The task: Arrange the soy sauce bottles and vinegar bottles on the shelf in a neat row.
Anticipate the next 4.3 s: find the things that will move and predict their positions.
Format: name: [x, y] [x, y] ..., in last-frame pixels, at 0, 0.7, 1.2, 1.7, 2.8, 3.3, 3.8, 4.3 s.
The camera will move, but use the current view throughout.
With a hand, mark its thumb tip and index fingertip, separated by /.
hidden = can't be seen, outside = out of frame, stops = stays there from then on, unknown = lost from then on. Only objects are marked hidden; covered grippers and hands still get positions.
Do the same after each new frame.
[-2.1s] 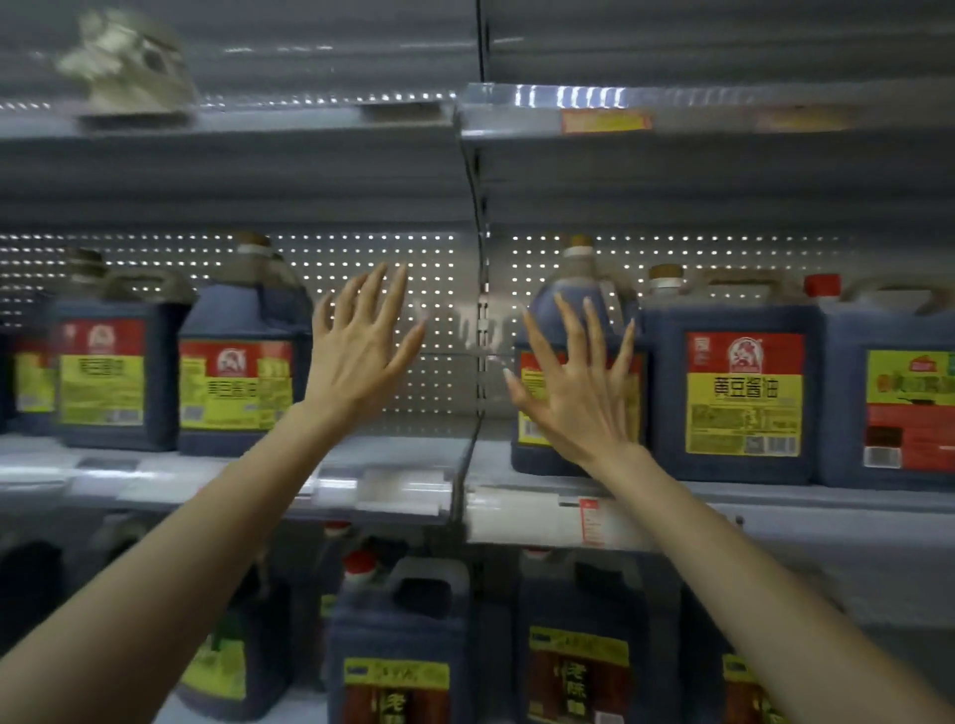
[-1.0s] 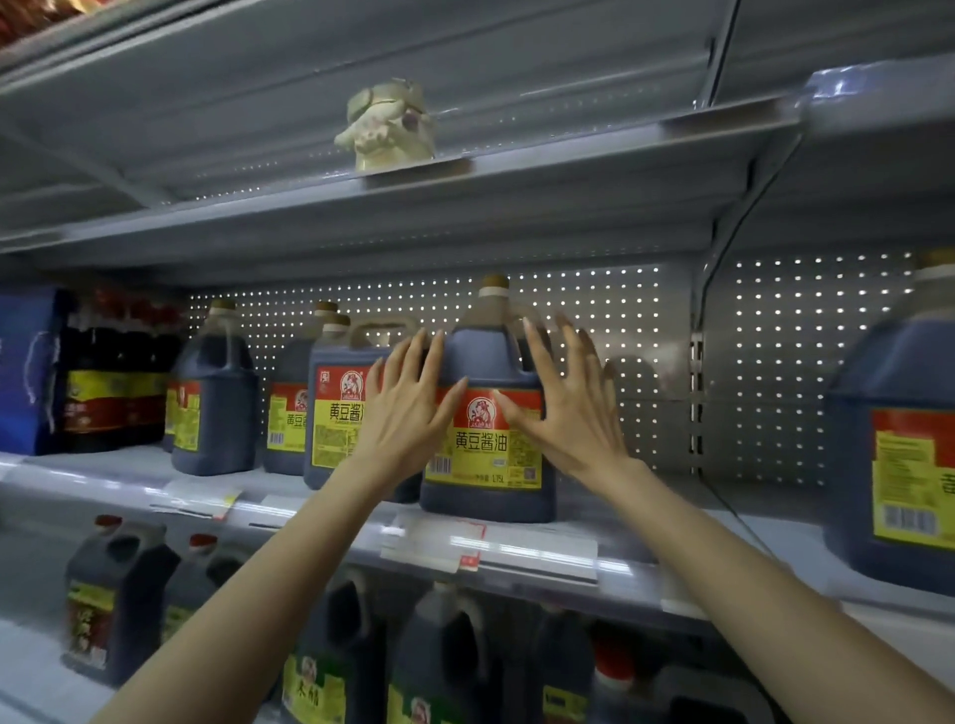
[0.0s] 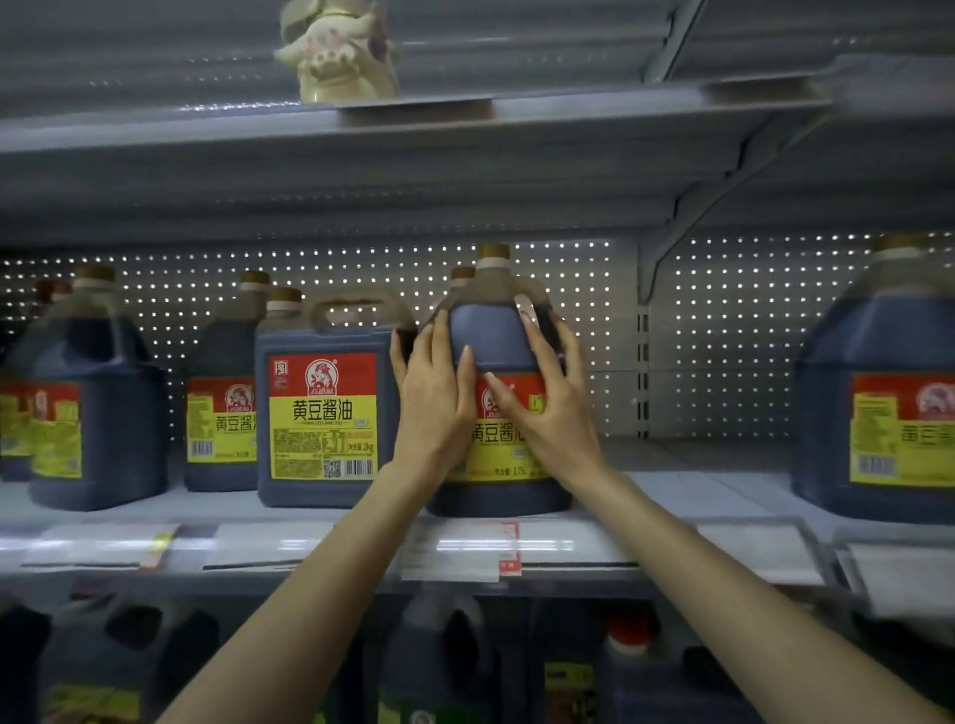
tapered soy sauce jug with gold cap: [497, 396] [631, 389] [735, 389] stops
tapered soy sauce jug with gold cap: [455, 291] [455, 291] [455, 291] [455, 291] [455, 291] [472, 392] [482, 391] [517, 392]
left hand: [464, 345]/[445, 311] [590, 342]/[568, 310] [691, 339]/[670, 309] [713, 338]/[677, 376] [482, 302]/[440, 263] [487, 297]/[453, 285] [499, 296]/[473, 307] [517, 319]/[488, 319]
right hand: [484, 377]/[527, 310] [624, 373]/[658, 304] [724, 374]/[736, 315] [748, 380]/[772, 319] [522, 333]/[560, 268] [488, 345]/[494, 362] [490, 342]/[512, 348] [548, 340]/[553, 354]

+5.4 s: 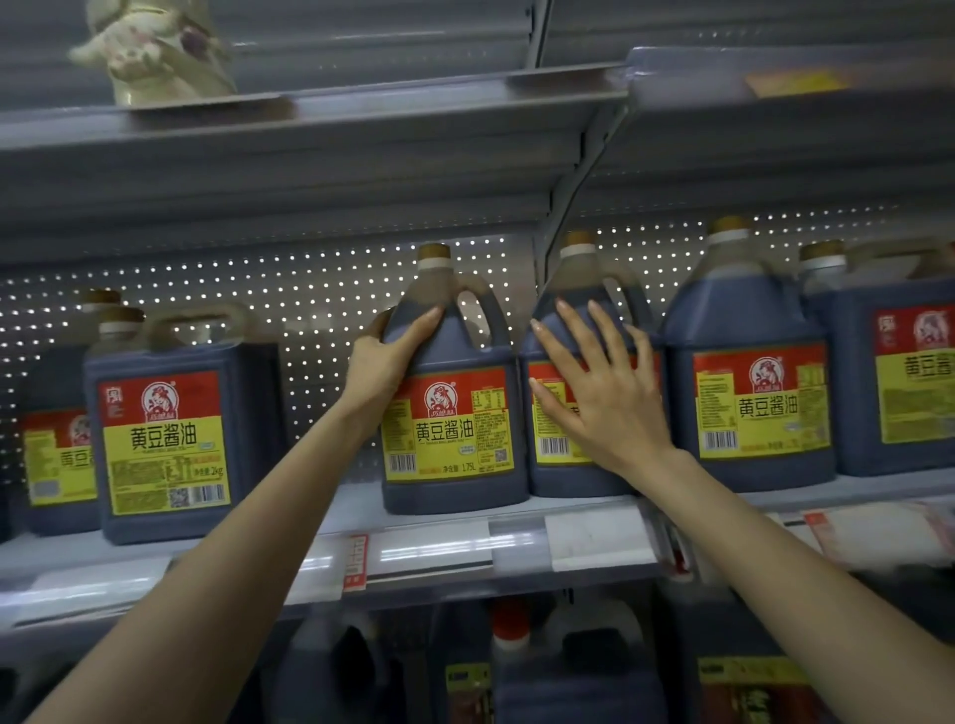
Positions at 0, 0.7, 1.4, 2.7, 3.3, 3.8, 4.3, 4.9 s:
square soy sauce jug with gold cap: [182, 428] [182, 428] [182, 428] [225, 429] [279, 424] stops
tapered soy sauce jug with gold cap: [63, 425] [63, 425] [63, 425] [63, 425] [63, 425] [63, 425] [82, 428] [92, 427]
left hand: [438, 313]/[413, 310] [280, 412]/[276, 355] [136, 395]/[64, 346] [142, 339]/[165, 358] [213, 337]/[216, 330] [166, 355]/[130, 299] [129, 326]/[111, 349] [107, 327]/[125, 331]
right hand: [532, 375]/[542, 321] [341, 404]/[360, 335] [177, 444]/[214, 345] [186, 391]/[219, 339] [250, 385]/[286, 333] [172, 401]/[192, 335] [209, 393]/[263, 347] [209, 390]/[254, 341]

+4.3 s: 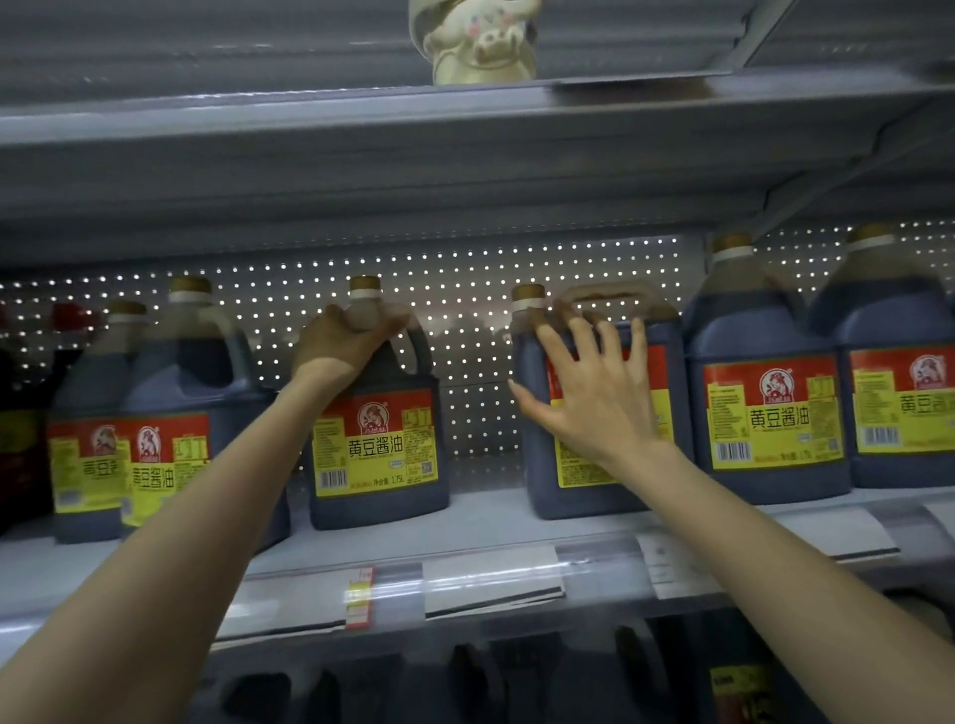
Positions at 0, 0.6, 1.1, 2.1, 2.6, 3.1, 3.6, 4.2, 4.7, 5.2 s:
tapered soy sauce jug with gold cap: [376, 415] [387, 414] [436, 412] stops
tapered soy sauce jug with gold cap: [197, 425] [197, 425] [197, 425] [197, 425] [207, 435] [211, 433] [239, 430] [301, 422] stops
left hand: [411, 312]/[369, 336] [406, 311]/[388, 318] [454, 301]/[440, 312] [225, 353]/[147, 279] [190, 389]/[148, 370] [193, 381]/[158, 370] [218, 446]/[176, 381] [287, 432]/[252, 396] [252, 457]/[252, 427] [226, 515]/[176, 423]
right hand: [519, 379]/[552, 335] [523, 376]/[549, 328] [514, 377]/[550, 329] [336, 435]/[354, 359] [362, 428]/[386, 354] [368, 419]/[396, 346] [368, 417]/[401, 345] [376, 414]/[409, 349] [383, 413]/[411, 355] [371, 442]/[404, 361]

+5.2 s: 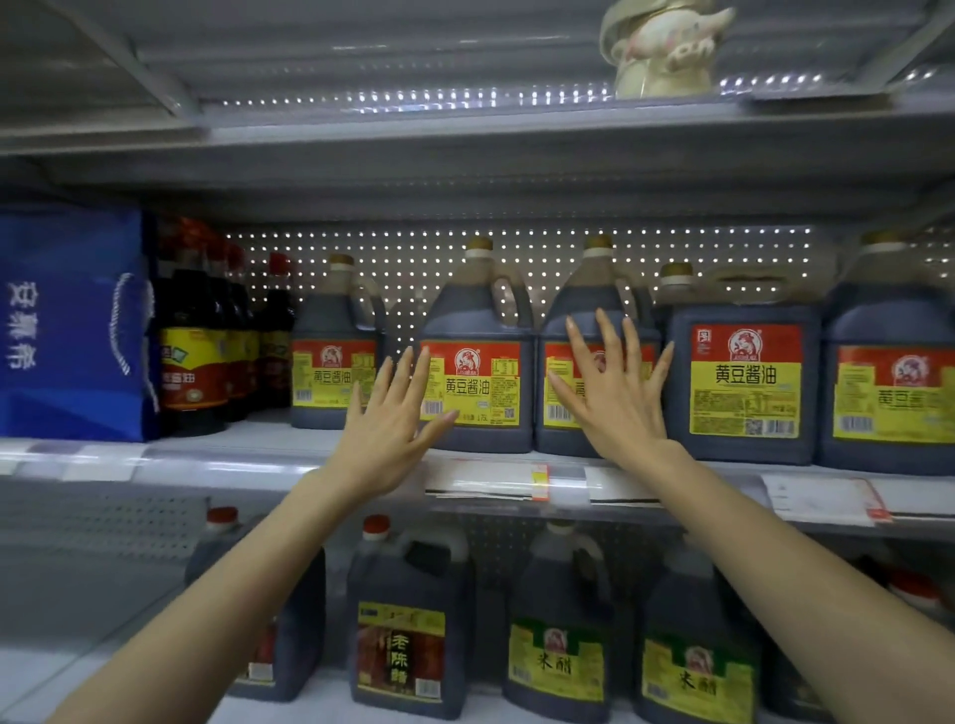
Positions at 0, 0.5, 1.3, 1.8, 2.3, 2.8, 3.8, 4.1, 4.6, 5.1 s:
tapered soy sauce jug with gold cap: [337, 352] [337, 352] [347, 357] [344, 357] [367, 358] [379, 363] [384, 368] [395, 356] stops
left hand: [455, 409]/[421, 343] [353, 383]/[332, 319] [334, 329]/[318, 309] [331, 349]/[322, 323] [329, 350]/[350, 368] [343, 343]/[359, 358] [342, 340]/[357, 352] [349, 338]/[312, 305] [391, 389]/[386, 328] [423, 463]/[419, 389]
right hand: [553, 373]/[573, 317] [394, 362]/[414, 310] [415, 357]/[439, 312] [416, 357]/[441, 310] [417, 342]/[445, 306] [431, 302]/[486, 275] [450, 263]/[494, 232] [423, 329]/[461, 284] [415, 366]/[444, 310] [456, 449]/[482, 385]

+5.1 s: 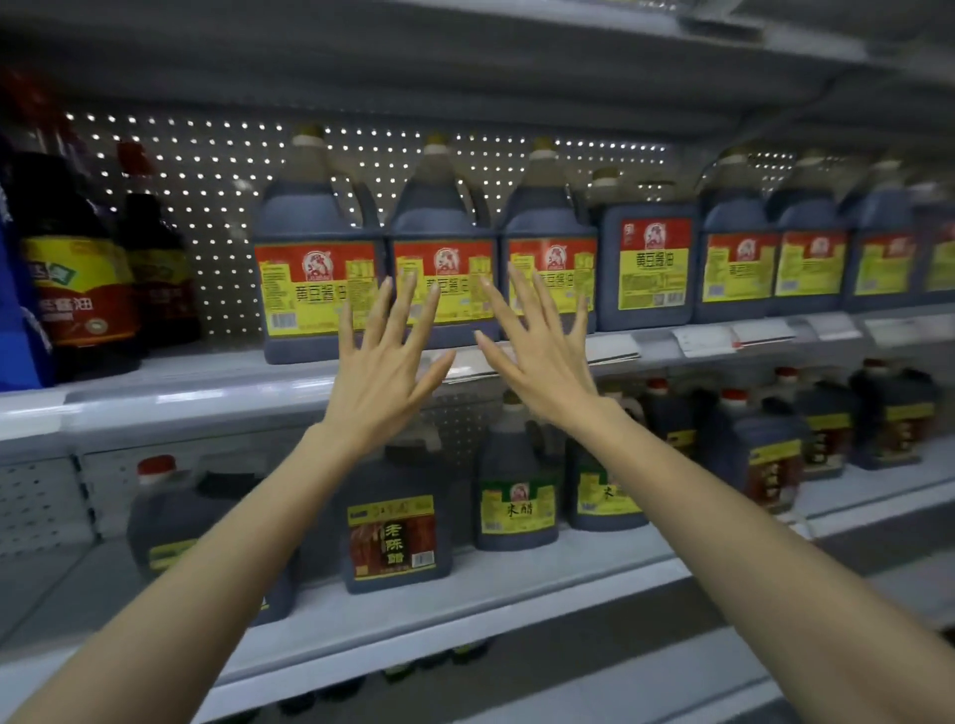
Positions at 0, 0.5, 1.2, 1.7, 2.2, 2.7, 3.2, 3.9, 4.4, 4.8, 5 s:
square vinegar jug with red cap: [895, 413] [895, 413] [895, 413] [895, 413] [895, 413] [895, 413] [895, 413] [885, 419] [857, 429] [889, 428] [928, 424]
left hand: [453, 349]/[430, 283] [711, 413]/[667, 366] [900, 448]/[874, 404] outside/[949, 397] outside outside/[946, 357] outside [918, 373]/[875, 358] [907, 401]/[855, 370] [942, 406]/[889, 370] outside/[923, 365]
right hand: [476, 334]/[487, 276] [830, 427]/[841, 367] outside outside outside outside outside [924, 364]/[920, 349] [896, 368]/[887, 366] [936, 364]/[920, 365] outside

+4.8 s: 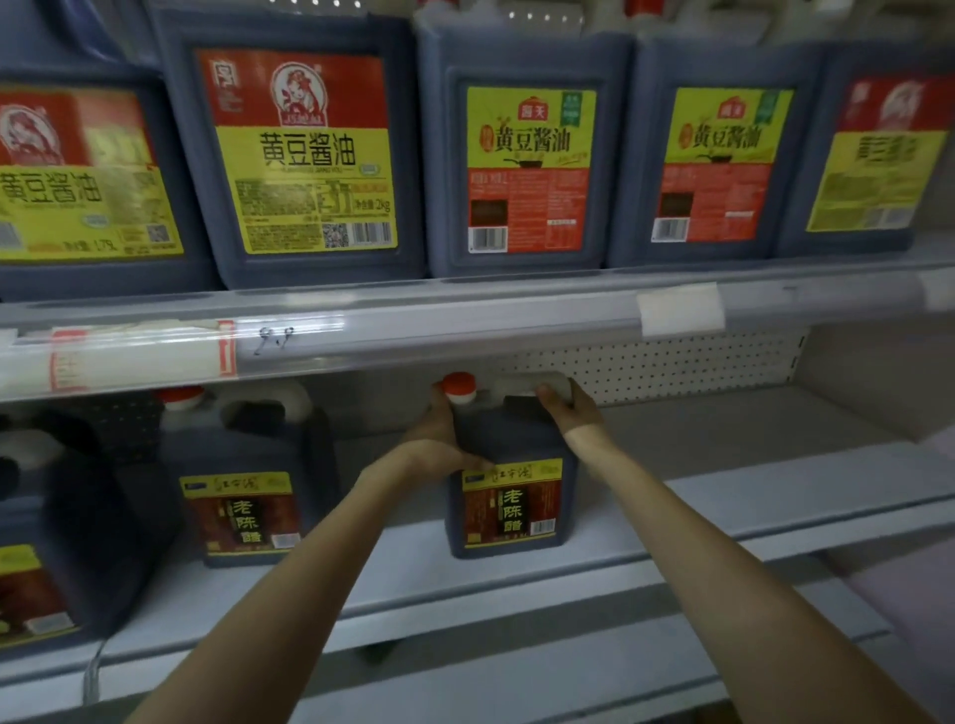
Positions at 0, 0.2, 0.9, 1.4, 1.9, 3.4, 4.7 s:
square vinegar jug with red cap: [509, 470] [581, 468] [647, 463] [648, 458] [668, 451] stops
square vinegar jug with red cap: [246, 478] [246, 478] [246, 478] [246, 478] [246, 478] [259, 481] [364, 490]
left hand: [490, 467]/[456, 386] [567, 467]/[528, 380] [642, 451]/[592, 372] [648, 452]/[615, 390] [364, 500]/[352, 420] [229, 474]/[180, 379] [328, 469]/[307, 425]
right hand: [534, 383]/[553, 375] [616, 384]/[617, 385] [698, 377]/[690, 382] [705, 416]/[730, 395] [538, 480]/[551, 412] [256, 495]/[266, 407] [353, 402]/[385, 383]

